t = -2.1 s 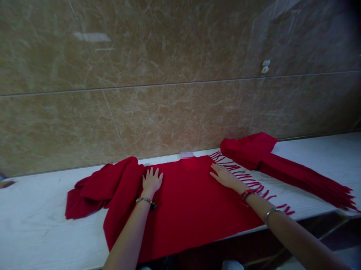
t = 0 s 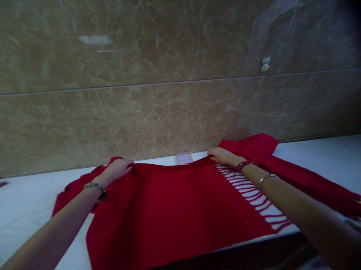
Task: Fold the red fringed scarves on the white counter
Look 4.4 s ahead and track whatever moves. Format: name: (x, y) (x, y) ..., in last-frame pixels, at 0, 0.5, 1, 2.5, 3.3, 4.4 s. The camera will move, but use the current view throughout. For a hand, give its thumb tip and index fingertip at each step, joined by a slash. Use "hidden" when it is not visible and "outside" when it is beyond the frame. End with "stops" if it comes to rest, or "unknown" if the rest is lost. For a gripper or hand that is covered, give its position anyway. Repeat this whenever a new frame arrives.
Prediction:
red fringed scarf: (158, 206) (153, 217) (153, 217) (148, 187) (146, 191) (147, 194)
left hand: (131, 167)/(133, 167) (112, 205)/(118, 205) unknown
right hand: (212, 158)/(209, 158) (241, 189)/(237, 192) (255, 216)/(252, 222) (208, 177)/(203, 174) (217, 193)/(210, 185) (238, 185)/(230, 185)

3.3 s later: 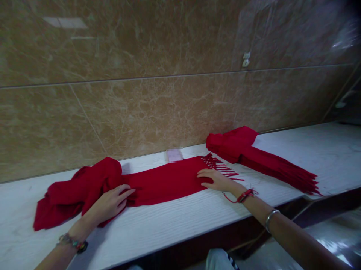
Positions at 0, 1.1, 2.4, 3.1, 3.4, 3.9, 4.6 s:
left hand: (125, 199)/(135, 190) (123, 206)/(128, 203) (161, 190)/(160, 178) (166, 191)/(160, 176) (164, 187)/(160, 176) (164, 188)/(158, 176) unknown
right hand: (203, 184)/(197, 177) (221, 175)/(214, 176) (195, 177)/(195, 167) (198, 172)/(199, 163) (200, 169)/(200, 161) (199, 171)/(200, 163) (192, 177)/(188, 166)

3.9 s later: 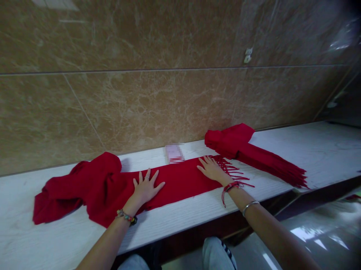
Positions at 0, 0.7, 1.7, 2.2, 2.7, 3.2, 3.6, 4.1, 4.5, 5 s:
right hand: (198, 167)/(198, 159) (191, 172)/(187, 162) (183, 184)/(179, 172) stops

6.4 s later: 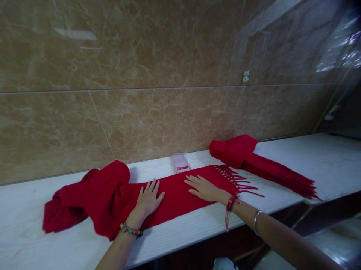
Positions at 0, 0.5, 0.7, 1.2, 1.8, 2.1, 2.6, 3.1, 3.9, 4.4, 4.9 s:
red fringed scarf: (140, 199) (139, 198) (139, 199) (138, 200) (136, 201) (135, 199) (137, 201) (145, 202) (148, 205) (148, 207) (138, 208)
right hand: (190, 191)/(184, 181) (189, 193)/(184, 180) (198, 193)/(193, 181) (177, 203)/(174, 187) (211, 181)/(207, 172) (198, 177)/(198, 169) (185, 183)/(183, 171) (173, 197)/(169, 186) stops

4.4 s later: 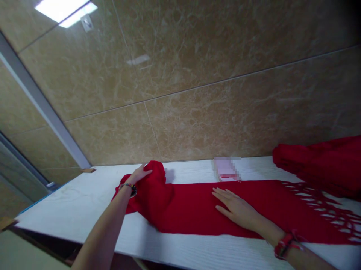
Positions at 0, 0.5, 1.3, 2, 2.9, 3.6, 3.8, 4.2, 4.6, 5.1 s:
red fringed scarf: (189, 208) (180, 204) (181, 202) (184, 198) (182, 196) (182, 194) (183, 194) (183, 193) (183, 195) (183, 203)
right hand: (217, 207)/(211, 193) (217, 206)/(212, 193) (219, 207)/(213, 192) (210, 220)/(196, 214) (209, 214)/(198, 209) (208, 205)/(205, 206) (207, 206)/(202, 206) (208, 207)/(200, 200) (208, 210)/(201, 209) (210, 222)/(205, 224)

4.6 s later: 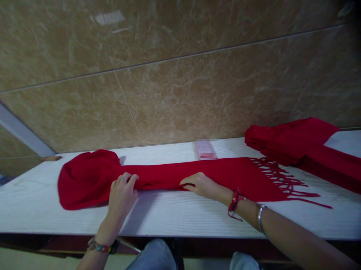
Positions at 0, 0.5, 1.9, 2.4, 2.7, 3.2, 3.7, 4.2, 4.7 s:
red fringed scarf: (161, 176) (161, 183) (162, 187) (161, 187) (162, 187) (160, 186) (154, 186) (146, 185) (145, 182)
left hand: (130, 187)/(137, 180) (137, 201)/(146, 196) (148, 204)/(151, 208) (164, 197)/(168, 190) (172, 200)/(171, 183) (175, 196)/(172, 179) (177, 187)/(173, 173) (177, 181)/(172, 169) unknown
right hand: (184, 187)/(178, 187) (185, 197)/(181, 199) (189, 208)/(178, 208) (189, 199)/(179, 185) (193, 207)/(182, 189) (195, 212)/(181, 203) (200, 191)/(192, 177) (236, 178)/(236, 165) (233, 168)/(238, 158)

